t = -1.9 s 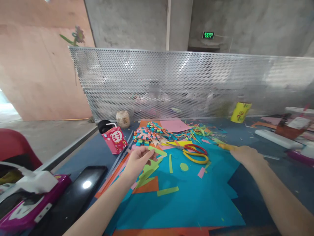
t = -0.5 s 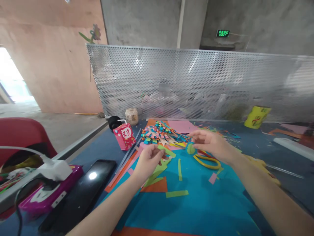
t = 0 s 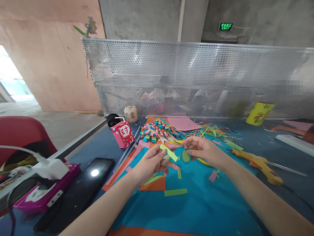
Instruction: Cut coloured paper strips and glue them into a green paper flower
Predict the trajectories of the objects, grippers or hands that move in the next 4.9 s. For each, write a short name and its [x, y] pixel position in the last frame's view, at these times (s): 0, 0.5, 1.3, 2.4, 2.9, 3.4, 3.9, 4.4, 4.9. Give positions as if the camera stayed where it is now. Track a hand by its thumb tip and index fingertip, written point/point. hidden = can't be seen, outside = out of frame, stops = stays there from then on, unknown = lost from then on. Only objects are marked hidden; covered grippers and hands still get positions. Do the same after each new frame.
green and blue serrated paper disc: [186, 156] [186, 151] [202, 141] [182, 159] [183, 159] [182, 160] [182, 158] [179, 156] [177, 158]
light green paper strip: [169, 153] [175, 161] [167, 154] [168, 150] [169, 150] [168, 150] [168, 148] [166, 173] [168, 181]
left hand: [170, 150]/[168, 154] [176, 157]/[173, 160] [169, 151]/[162, 154] [169, 149]/[168, 154] [170, 149]/[168, 153] [170, 149]/[168, 153] [169, 149]/[168, 152] [174, 157]/[175, 154] [177, 165]/[175, 154]
right hand: [186, 152]/[183, 146] [187, 147]/[187, 142] [203, 137]/[202, 134] [184, 158]/[184, 152] [183, 158]/[184, 153] [183, 158]/[183, 152] [184, 157]/[185, 152] [188, 159]/[186, 162] [187, 162]/[184, 165]

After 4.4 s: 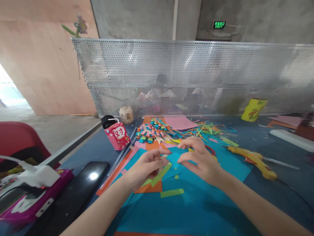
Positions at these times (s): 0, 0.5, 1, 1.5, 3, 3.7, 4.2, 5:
yellow hot glue gun: [253, 159] [253, 159] [253, 159] [248, 152] [195, 148] [198, 149] [243, 152] [250, 157]
green and blue serrated paper disc: [173, 157] [171, 159] [169, 158] [165, 153] [164, 155] [164, 155] [164, 155] [168, 157]
light green paper strip: [161, 174] [163, 183] [163, 179] [172, 170] [171, 171] [171, 170] [172, 171] [174, 170]
left hand: [168, 158]/[170, 154] [172, 166]/[170, 154] [168, 156]/[164, 156] [165, 152]/[160, 153] [164, 154]/[159, 155] [163, 154]/[158, 156] [163, 154]/[158, 156] [167, 156]/[162, 157]
right hand: [182, 159]/[181, 162] [182, 162]/[179, 166] [190, 152]/[184, 143] [238, 150]/[249, 159] [209, 159]/[205, 155] [209, 160]/[208, 154] [237, 146]/[247, 150] [174, 174]/[184, 178]

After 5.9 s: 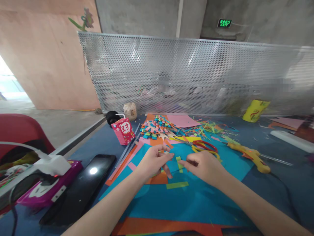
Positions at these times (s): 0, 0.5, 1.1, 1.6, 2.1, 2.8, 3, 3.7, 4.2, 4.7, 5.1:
green and blue serrated paper disc: [177, 153] [179, 154] [182, 153] [186, 154] [181, 161] [182, 161] [182, 161] [182, 161] [181, 160] [182, 162] [182, 163]
light green paper strip: [180, 164] [181, 164] [168, 154] [172, 151] [177, 154] [177, 153] [178, 153] [177, 152] [177, 151] [177, 152] [179, 153]
left hand: [176, 152]/[171, 153] [178, 156]/[174, 156] [174, 157]/[178, 155] [174, 154]/[175, 143] [178, 151]/[176, 152] [178, 152]/[178, 153] [178, 151]/[179, 153] [177, 150]/[179, 152] [183, 161]/[174, 145] [184, 164]/[176, 149] [184, 165]/[177, 151]
right hand: [179, 161]/[193, 171] [180, 162]/[192, 171] [191, 150]/[189, 161] [190, 151]/[190, 153] [186, 157]/[184, 160] [187, 156]/[185, 159] [187, 156]/[185, 159] [187, 157]/[185, 159] [187, 155]/[185, 160] [186, 156]/[183, 158] [188, 154]/[187, 158]

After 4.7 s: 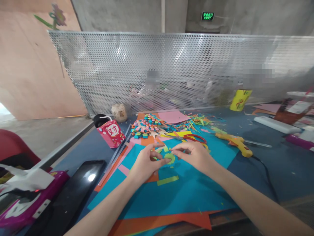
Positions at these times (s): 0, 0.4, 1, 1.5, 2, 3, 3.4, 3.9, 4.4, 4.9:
green and blue serrated paper disc: [170, 159] [170, 160] [170, 160] [171, 160] [174, 163] [165, 152] [162, 148] [166, 153] [167, 154] [171, 161]
light green paper strip: [165, 149] [167, 150] [168, 150] [169, 150] [171, 153] [162, 144] [157, 140] [163, 144] [163, 145] [168, 149]
light green paper strip: [168, 180] [168, 180] [168, 180] [168, 180] [168, 180] [168, 180] [163, 183] [161, 184] [162, 184] [187, 191]
left hand: [171, 160]/[164, 147] [171, 161]/[165, 148] [173, 161]/[166, 149] [173, 162]/[167, 149] [173, 164]/[171, 149] [167, 152]/[161, 140] [162, 149]/[156, 134] [167, 152]/[160, 133] [167, 154]/[161, 135] [170, 162]/[165, 136]
right hand: [173, 152]/[171, 154] [175, 150]/[175, 154] [177, 150]/[177, 154] [187, 140]/[186, 143] [191, 137]/[189, 138] [195, 180]/[180, 175] [168, 182]/[158, 178] [170, 188]/[161, 184] [170, 189]/[166, 186] [198, 182]/[184, 177]

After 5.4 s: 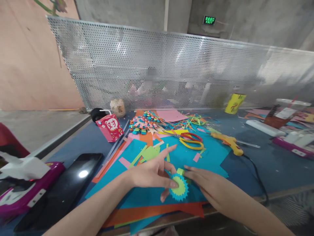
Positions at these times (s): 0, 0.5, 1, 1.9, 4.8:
green and blue serrated paper disc: [178, 187] [184, 190] [170, 169] [169, 165] [167, 158]
light green paper strip: [180, 172] [185, 174] [170, 156] [170, 154] [167, 148]
left hand: [177, 188]/[178, 146] [183, 189]/[181, 145] [170, 168]/[164, 132] [169, 165]/[163, 133] [168, 158]/[164, 132]
right hand: [202, 185]/[182, 176] [212, 203]/[191, 192] [224, 215]/[199, 213] [189, 163]/[181, 154] [241, 203]/[228, 197]

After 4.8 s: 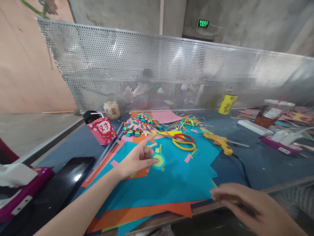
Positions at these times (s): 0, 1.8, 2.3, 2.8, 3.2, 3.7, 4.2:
green and blue serrated paper disc: [158, 161] [161, 167] [161, 166] [161, 166] [161, 167] [160, 167] [156, 152]
light green paper strip: [158, 151] hidden hidden hidden [162, 159] [159, 157] [159, 149]
left hand: [158, 160]/[156, 135] [163, 166]/[164, 159] [163, 164]/[166, 160] [163, 163]/[166, 161] [155, 154]/[157, 143] [160, 170]/[164, 150] [156, 157]/[152, 137]
right hand: [226, 202]/[214, 197] [212, 179]/[221, 186] [219, 214]/[195, 187] [240, 223]/[214, 201] [221, 231]/outside [164, 160]/[161, 155] [161, 153]/[158, 146]

